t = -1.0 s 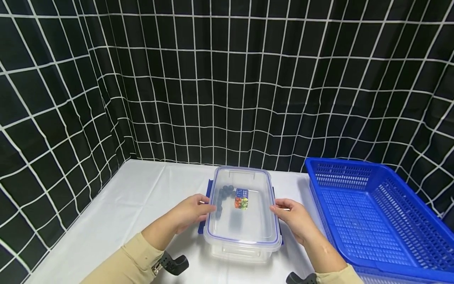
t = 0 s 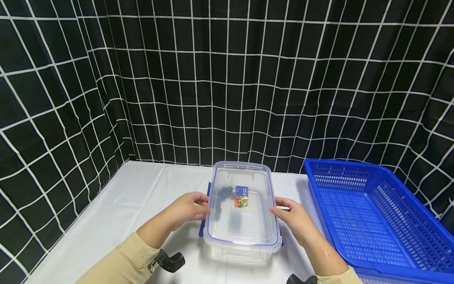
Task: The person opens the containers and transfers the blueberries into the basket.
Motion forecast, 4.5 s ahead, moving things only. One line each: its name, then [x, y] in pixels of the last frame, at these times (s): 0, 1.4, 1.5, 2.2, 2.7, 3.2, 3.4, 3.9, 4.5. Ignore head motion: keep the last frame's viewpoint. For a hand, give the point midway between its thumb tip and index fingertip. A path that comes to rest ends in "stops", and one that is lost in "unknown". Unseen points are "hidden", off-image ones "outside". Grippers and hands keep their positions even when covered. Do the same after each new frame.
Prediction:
clear plastic lid with blue seal and label: [242, 201] [243, 200] [242, 199] [222, 188] [197, 182] [176, 183] [168, 186] [151, 193] [146, 204]
left hand: [223, 201] [223, 201] [222, 201] [202, 191] [178, 186] [158, 188] [151, 190] [138, 197] [135, 206]
right hand: [277, 198] [279, 196] [279, 195] [264, 188] [240, 183] [220, 186] [213, 189] [196, 197] [188, 209]

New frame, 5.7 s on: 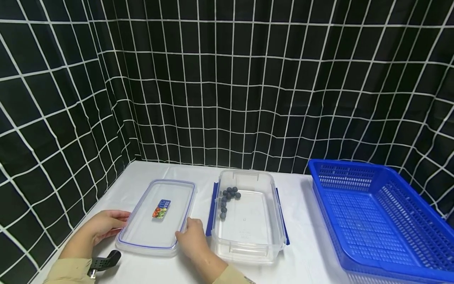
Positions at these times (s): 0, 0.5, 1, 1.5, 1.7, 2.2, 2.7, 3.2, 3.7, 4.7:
left hand: [149, 214] [149, 214] [146, 204] [152, 188] [156, 180] [181, 176] [206, 185] [224, 197] [229, 199] [228, 199]
right hand: [197, 218] [196, 219] [191, 209] [192, 193] [202, 186] [246, 179] [276, 182] [280, 182] [282, 181] [279, 161]

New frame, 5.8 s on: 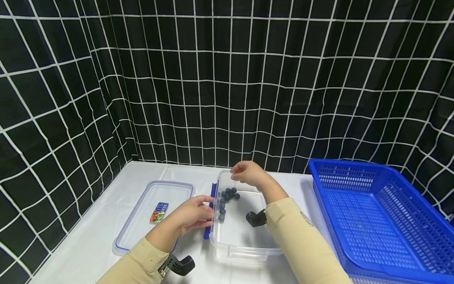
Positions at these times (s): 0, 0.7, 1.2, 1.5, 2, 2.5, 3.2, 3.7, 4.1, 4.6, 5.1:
blueberry: [236, 196] [236, 196] [236, 196] [236, 196] [235, 200] [234, 202] [232, 206] [229, 199] [228, 191] [246, 172] [294, 154]
left hand: [225, 201] [225, 201] [225, 201] [225, 201] [225, 201] [225, 201] [225, 201] [224, 204] [226, 207] [228, 209] [228, 212]
right hand: [241, 172] [241, 184] [244, 187] [245, 187] [247, 193] [244, 197] [242, 202] [240, 194] [238, 188] [253, 170] [297, 153]

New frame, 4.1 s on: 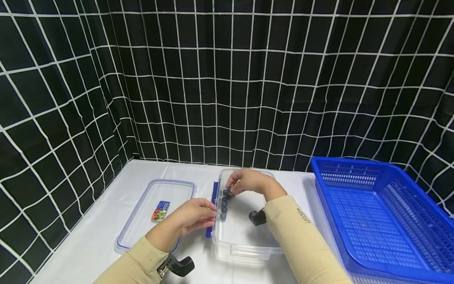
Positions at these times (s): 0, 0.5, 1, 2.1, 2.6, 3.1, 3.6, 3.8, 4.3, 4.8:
clear plastic container with blue latches: [249, 215] [253, 217] [252, 221] [253, 224] stops
blueberry: [230, 190] [247, 171] [297, 152] [336, 178] [340, 183] [343, 185] [342, 189] [343, 190] [336, 190] [329, 190]
right hand: [240, 186] [255, 168] [299, 151] [334, 174] [339, 179] [341, 181] [341, 186] [341, 186] [339, 180] [327, 164]

